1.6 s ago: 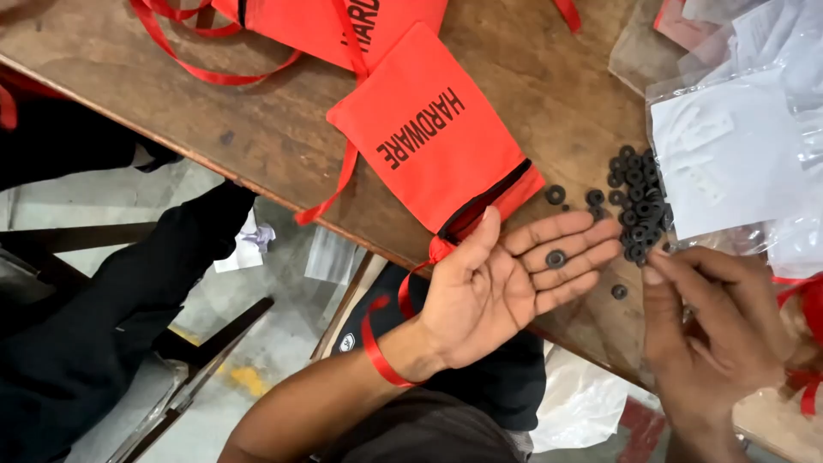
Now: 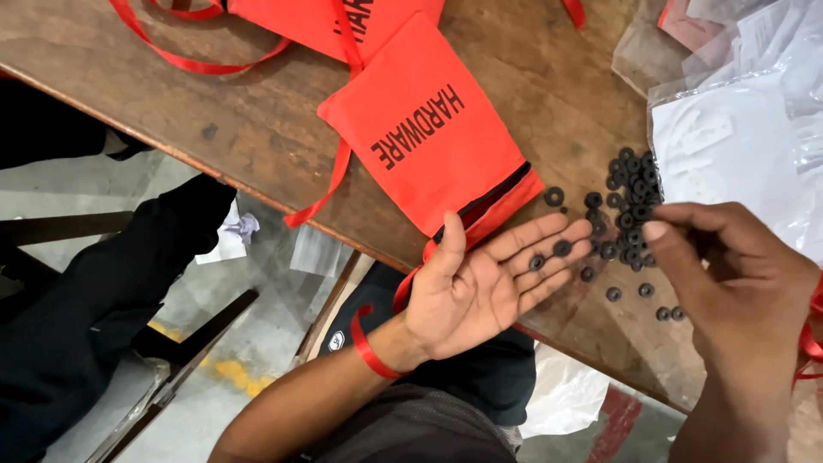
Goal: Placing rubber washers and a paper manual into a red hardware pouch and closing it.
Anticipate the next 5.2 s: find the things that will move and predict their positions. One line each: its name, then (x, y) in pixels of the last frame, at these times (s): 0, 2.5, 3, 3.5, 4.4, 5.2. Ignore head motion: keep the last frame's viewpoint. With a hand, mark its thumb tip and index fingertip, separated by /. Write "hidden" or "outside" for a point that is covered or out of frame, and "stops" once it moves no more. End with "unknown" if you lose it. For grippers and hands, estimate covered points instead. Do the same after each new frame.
handful of black rubber washers: (549, 255) hidden (495, 225) (521, 234) (521, 244) (508, 241)
left hand: (446, 208)/(568, 220) (359, 210)/(440, 163) (381, 192)/(505, 178) (409, 194)/(535, 186) (409, 206)/(533, 198) (406, 199)/(535, 188)

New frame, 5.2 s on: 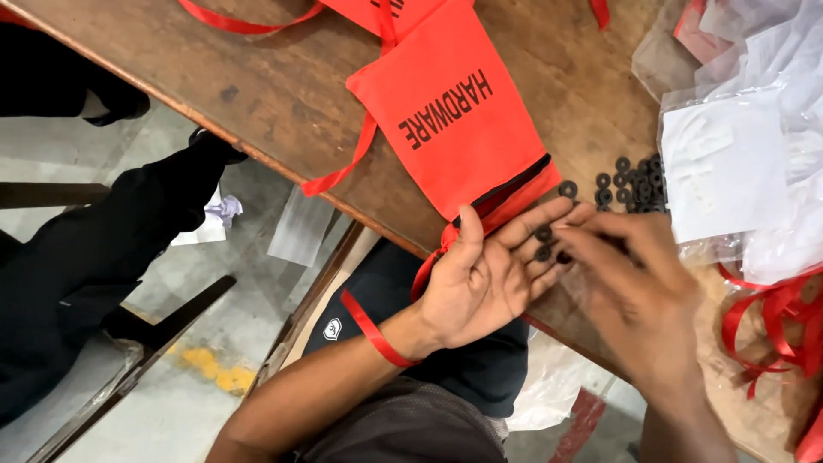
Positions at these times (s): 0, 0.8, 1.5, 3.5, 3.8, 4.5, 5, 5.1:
handful of black rubber washers: (549, 248) (549, 246) (539, 240) hidden (540, 177) (525, 217) stops
left hand: (457, 204)/(571, 202) (449, 206)/(563, 203) (441, 205)/(555, 197) unknown
right hand: (578, 270)/(561, 233) (655, 209)/(663, 182) (608, 156)/(621, 142) unknown

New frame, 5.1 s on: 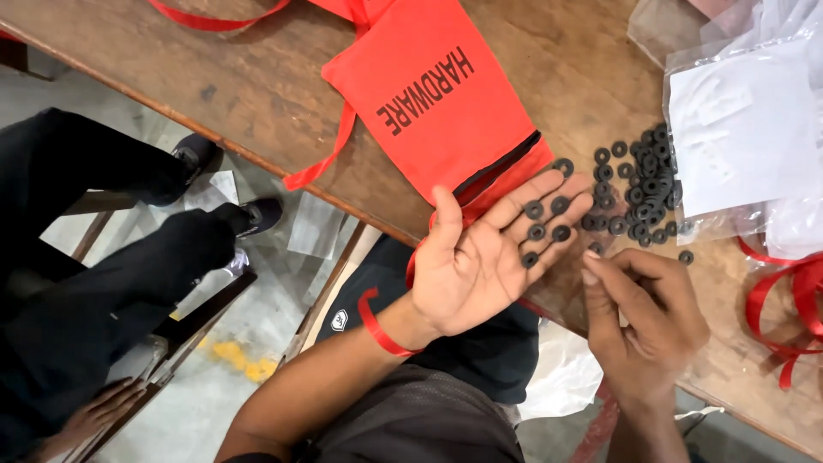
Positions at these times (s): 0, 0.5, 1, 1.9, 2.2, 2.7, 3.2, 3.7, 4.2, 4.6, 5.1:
right hand: (588, 268)/(598, 257) (650, 189)/(655, 166) (621, 176)/(632, 159) (578, 301)/(565, 270) (553, 299)/(531, 265) (572, 284)/(556, 233) (568, 290)/(549, 215) (661, 317)/(747, 282) (725, 337)/(672, 238) (717, 336)/(674, 238) (712, 330)/(664, 232)

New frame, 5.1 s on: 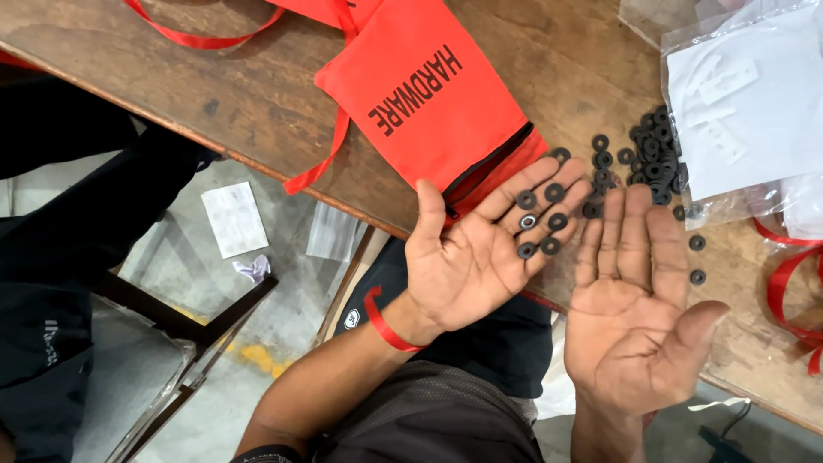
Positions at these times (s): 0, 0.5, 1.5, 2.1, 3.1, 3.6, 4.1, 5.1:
red HARDWARE zip pouch: (428, 100) (428, 100) (445, 101) (461, 102) (479, 153) (481, 157) (461, 148) (461, 148)
handful of black rubber washers: (540, 221) (565, 256) (541, 227) hidden hidden hidden hidden hidden
paper manual in clear plastic bag: (743, 113) (743, 113) (743, 113) (743, 113) (743, 113) outside (524, 183) (587, 327)
left hand: (418, 172)/(555, 165) (511, 217)/(608, 224) (483, 181)/(475, 170) (476, 157)/(468, 141) (507, 198)/(502, 184) (513, 207)/(507, 171) (523, 212)/(527, 183) (574, 337)/(595, 344)
right hand: (723, 309)/(664, 212) (653, 251)/(599, 207) (618, 190)/(528, 179) (690, 81)/(497, 63) (744, 184)/(782, 154) outside (792, 234)/(806, 206) (755, 217)/(741, 218)

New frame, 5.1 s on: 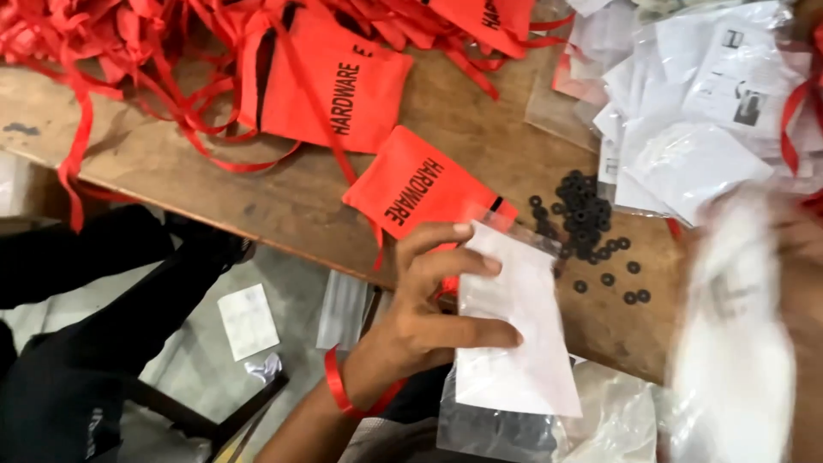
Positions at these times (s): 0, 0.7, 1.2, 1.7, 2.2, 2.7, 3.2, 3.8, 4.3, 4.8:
paper manual in clear plastic bag: (512, 328) (524, 275) (521, 330) (500, 277) (507, 278) (511, 278) (495, 285) (491, 274) (490, 270) (486, 251)
printed instruction sheet in clear plastic bag: (733, 334) (508, 284) (489, 345) (422, 303) (396, 303) (407, 295) (360, 310) (353, 303) (485, 257) (554, 277)
left hand: (506, 339)/(513, 337) (485, 283)/(450, 214) (461, 320)/(489, 321) (468, 284)/(470, 252) (488, 301)/(503, 281) (490, 307)/(506, 290) (472, 277)/(497, 284) (469, 275)/(497, 271) (458, 256)/(477, 275) (458, 256)/(469, 248)
right hand: (648, 229)/(640, 231) (544, 299)/(547, 261) (570, 320)/(553, 308) (596, 295)/(604, 263) (503, 289)/(511, 254) (507, 290)/(516, 272) (499, 297)/(512, 276) (494, 304)/(498, 291) (599, 440)/(594, 440) (684, 404)/(690, 398)

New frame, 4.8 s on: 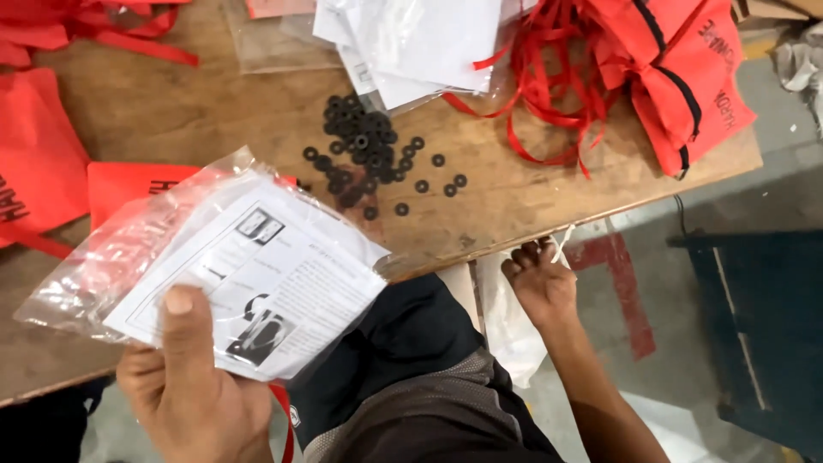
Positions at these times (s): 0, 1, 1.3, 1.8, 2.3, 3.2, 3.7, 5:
red HARDWARE zip pouch: (148, 206) (148, 206) (148, 206) (148, 206) (142, 252) (109, 249) (111, 257) (162, 250)
paper manual in clear plastic bag: (231, 264) (326, 283) (379, 314) (329, 332) (334, 255) (266, 266) (278, 256) hidden
printed instruction sheet in clear plastic bag: (251, 283) (331, 293) (379, 314) (329, 332) (334, 255) (266, 266) (278, 256) hidden
left hand: (182, 297)/(205, 273) (268, 289)/(312, 282) (302, 348)/(311, 297) (286, 347)/(286, 338) (179, 287)/(136, 272) (167, 297)/(145, 293) (172, 307)/(146, 296) (195, 301)/(177, 265)
right hand: (543, 253)/(545, 245) (441, 310)/(445, 246) (408, 279)/(391, 251) (324, 393)/(286, 351) (329, 234)/(316, 200) (240, 254)/(232, 206) (276, 262)/(267, 231) (231, 271)/(223, 257)

